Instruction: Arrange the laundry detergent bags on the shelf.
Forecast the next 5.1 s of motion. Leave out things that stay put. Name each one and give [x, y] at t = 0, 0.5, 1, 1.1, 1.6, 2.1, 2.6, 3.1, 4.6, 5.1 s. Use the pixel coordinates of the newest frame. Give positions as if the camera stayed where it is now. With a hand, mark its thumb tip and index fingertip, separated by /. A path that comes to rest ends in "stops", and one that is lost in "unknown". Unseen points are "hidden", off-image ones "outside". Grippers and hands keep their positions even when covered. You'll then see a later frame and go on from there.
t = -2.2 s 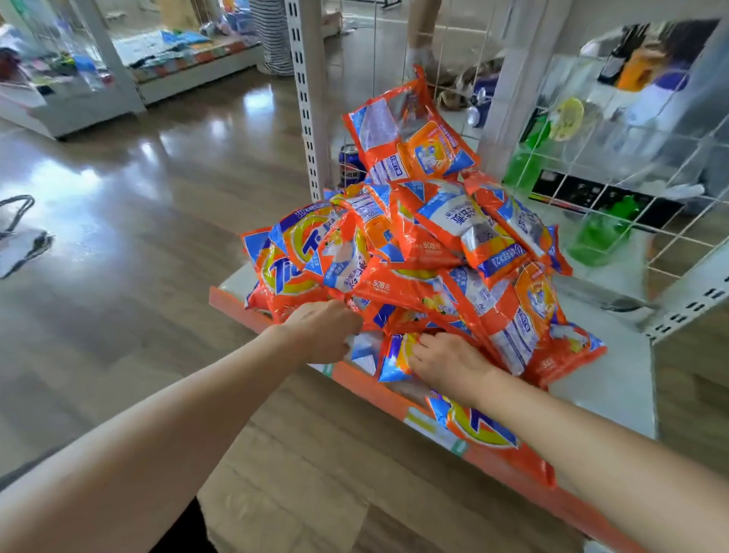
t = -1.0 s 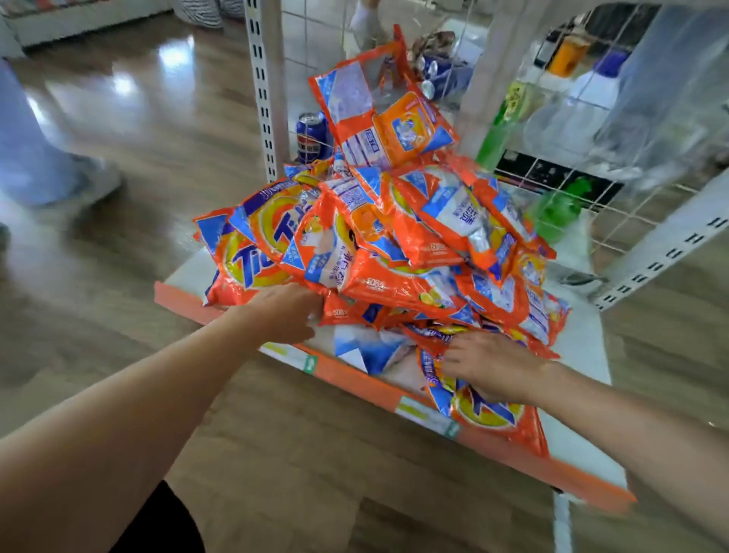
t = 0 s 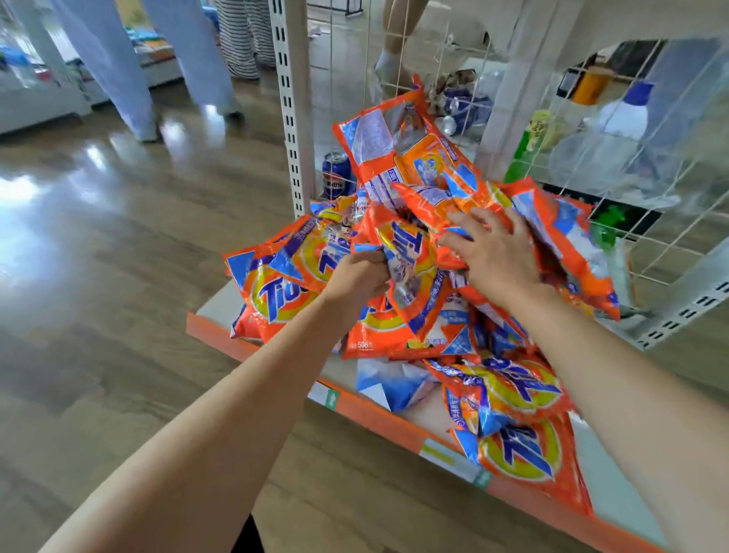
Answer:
red and white Liby detergent bag: [391, 380] [391, 380] [391, 380] [391, 380] [403, 365] [432, 368] [407, 317] [468, 217] stops
red and white Liby detergent bag: hidden hidden hidden hidden [316, 340] [316, 340] [316, 340] [316, 340] [297, 359] [309, 293]
bunch of orange Tide bags: [450, 245] [445, 258] [448, 236] [446, 238] [440, 241] [441, 252] [460, 290] stops
orange Tide detergent bag: [273, 294] [273, 294] [273, 294] [288, 292] [276, 292] [276, 292] [276, 292] [273, 288] [272, 278] [271, 285]
left hand: [385, 272]/[400, 260] [355, 272]/[375, 250] [344, 290]/[345, 283] [349, 324]/[350, 326] [382, 369]/[355, 364] [354, 293]/[362, 300] [361, 178]/[373, 195] [303, 285]/[308, 287] [268, 309]/[268, 281] [297, 305]/[301, 258]
right hand: [465, 262]/[440, 241] [413, 329]/[390, 282] [439, 237]/[429, 201] [435, 241]/[426, 204] [437, 239]/[424, 205] [441, 261]/[422, 230] [400, 254]/[416, 264] [507, 207]/[534, 181] [357, 338]/[354, 355] [324, 215]/[324, 225]

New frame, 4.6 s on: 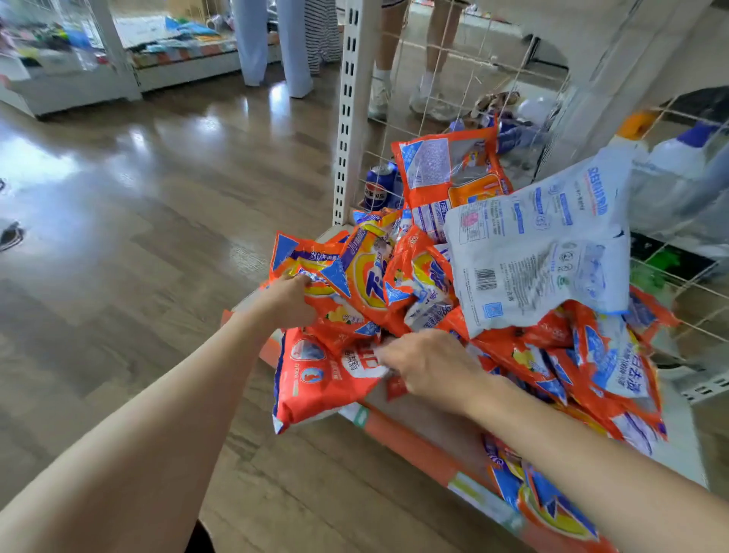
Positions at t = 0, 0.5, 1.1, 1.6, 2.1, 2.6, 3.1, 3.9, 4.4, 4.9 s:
red and white Liby detergent bag: [538, 245] [538, 245] [538, 245] [538, 245] [528, 280] [432, 110] hidden hidden hidden hidden
red and white Liby detergent bag: [330, 371] [353, 306] [463, 177] [568, 235] [558, 245] [420, 314] [37, 68] hidden hidden hidden
orange Tide detergent bag: [313, 285] [311, 292] [308, 301] stops
left hand: [307, 316]/[308, 287] [357, 322]/[357, 271] [464, 257]/[442, 225] [509, 322]/[517, 288] [486, 283]/[448, 269] [404, 345]/[378, 360] unknown
right hand: [403, 359]/[395, 375] [388, 232]/[385, 241] [426, 197]/[434, 222] [578, 262]/[589, 270] [565, 283]/[570, 273] [451, 300]/[456, 288] unknown

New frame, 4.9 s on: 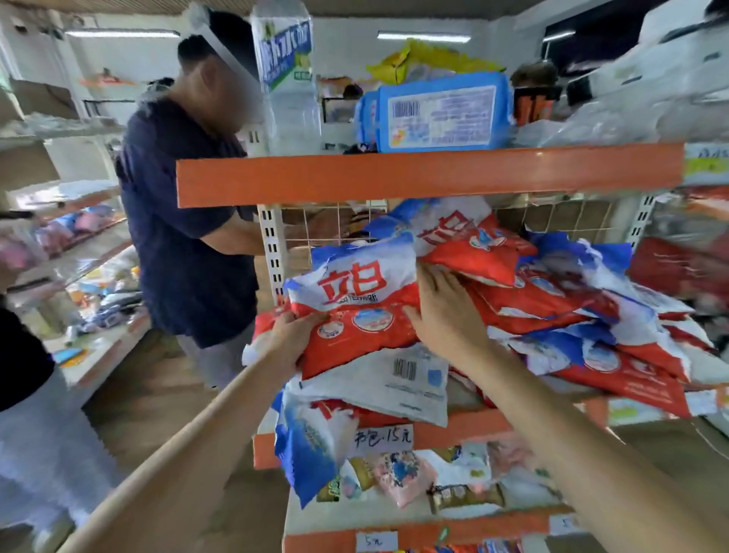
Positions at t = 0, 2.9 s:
left hand: [331, 316]/[322, 312] outside/[444, 545]
right hand: [403, 301]/[417, 257] [477, 552]/[474, 543]

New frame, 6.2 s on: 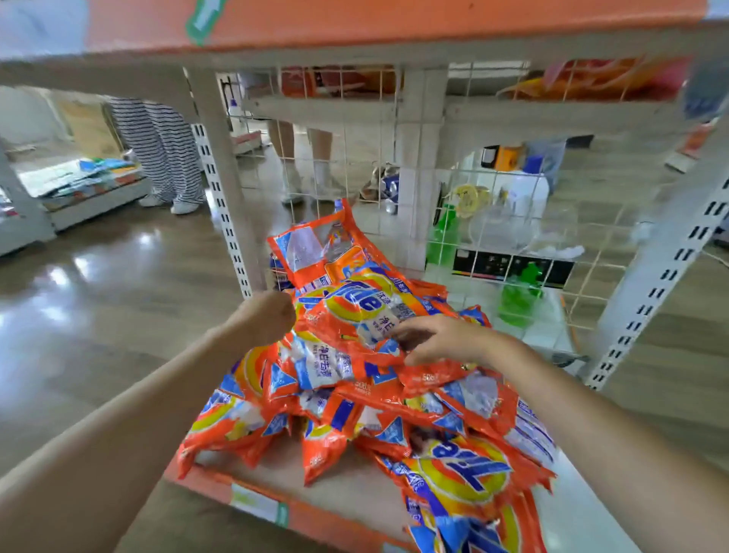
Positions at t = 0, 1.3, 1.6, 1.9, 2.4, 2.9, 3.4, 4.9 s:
orange Tide detergent bag: [364, 306] hidden [295, 343] stops
orange Tide detergent bag: [501, 413] [498, 374] [496, 271] [377, 302] [345, 277] [343, 284] stops
orange Tide detergent bag: [465, 468] [465, 468] [465, 468] [465, 468] [465, 468] [465, 468] [472, 467] [356, 298]
right hand: [404, 362]/[386, 336] [501, 384]/[508, 368] [513, 274]/[513, 271] [441, 333]/[439, 296] [482, 395]/[476, 385] [474, 401]/[486, 405] [497, 452]/[511, 445] [504, 381]/[521, 395]

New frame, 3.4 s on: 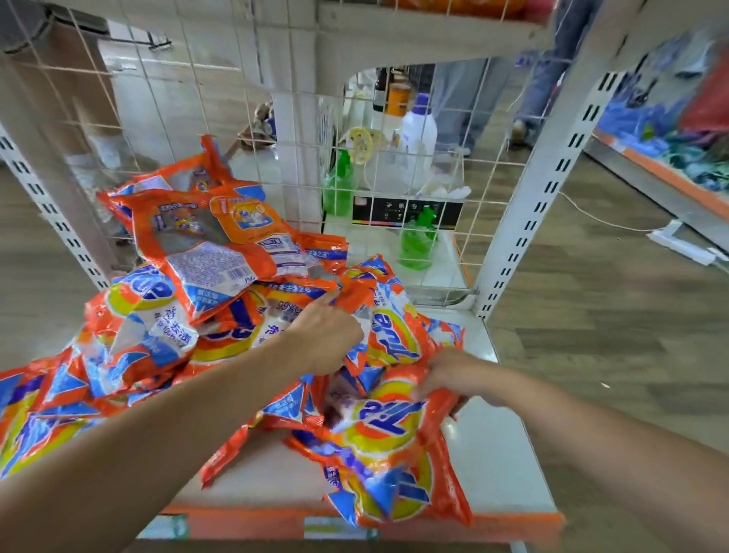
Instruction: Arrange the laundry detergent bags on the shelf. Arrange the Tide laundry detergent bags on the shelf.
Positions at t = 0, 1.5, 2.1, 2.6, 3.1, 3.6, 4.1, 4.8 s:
orange Tide detergent bag: [385, 420] [214, 268] stops
orange Tide detergent bag: [393, 325] [393, 325] [423, 309] [296, 191] [206, 218] [169, 242] stops
orange Tide detergent bag: [442, 340] [442, 340] [442, 340] [442, 340] [442, 340] [413, 353] [477, 236] [220, 200]
left hand: [339, 343]/[349, 343] [333, 297]/[336, 273] [348, 285]/[335, 264] [266, 164]/[245, 175] [230, 213]/[239, 176] [349, 298]/[347, 295] [395, 245]/[391, 299] [173, 184]/[154, 149]
right hand: [407, 399]/[419, 389] [410, 327]/[426, 338] [421, 293]/[424, 289] [356, 195]/[362, 172] [388, 292]/[394, 283] [415, 366]/[430, 365] [493, 234]/[498, 222] [279, 219]/[275, 209]

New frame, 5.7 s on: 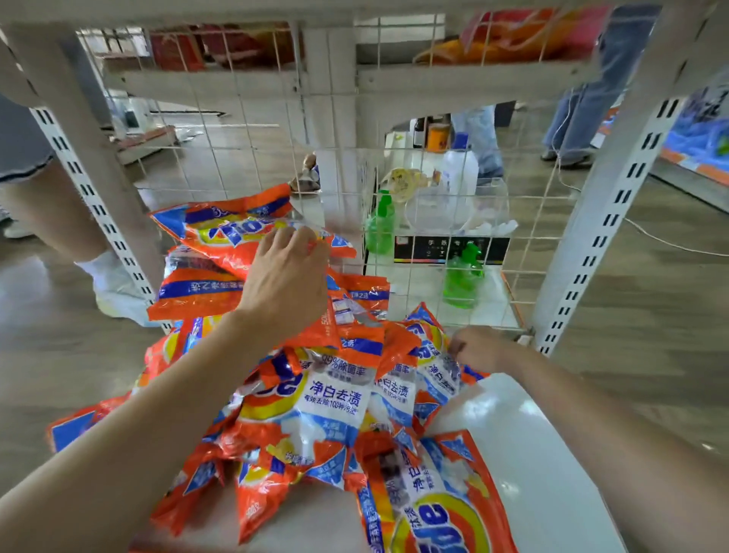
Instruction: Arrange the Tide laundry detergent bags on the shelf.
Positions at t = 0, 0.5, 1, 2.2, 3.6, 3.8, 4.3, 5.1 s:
orange Tide detergent bag: [433, 359] [432, 361] [474, 408] [504, 315] [503, 324] [505, 345] [495, 399] [521, 418]
left hand: [318, 271]/[321, 248] [385, 350]/[393, 334] [393, 365]/[391, 348] [466, 276]/[465, 282] [460, 303]/[461, 303] [458, 297]/[462, 317] [492, 411]/[456, 368] [516, 433]/[496, 385]
right hand: [460, 356]/[459, 365] [448, 381]/[464, 365] [511, 420]/[519, 432] [548, 312]/[533, 307] [526, 324]/[512, 308] [531, 317]/[527, 320] [533, 406]/[545, 410] [517, 414]/[515, 383]

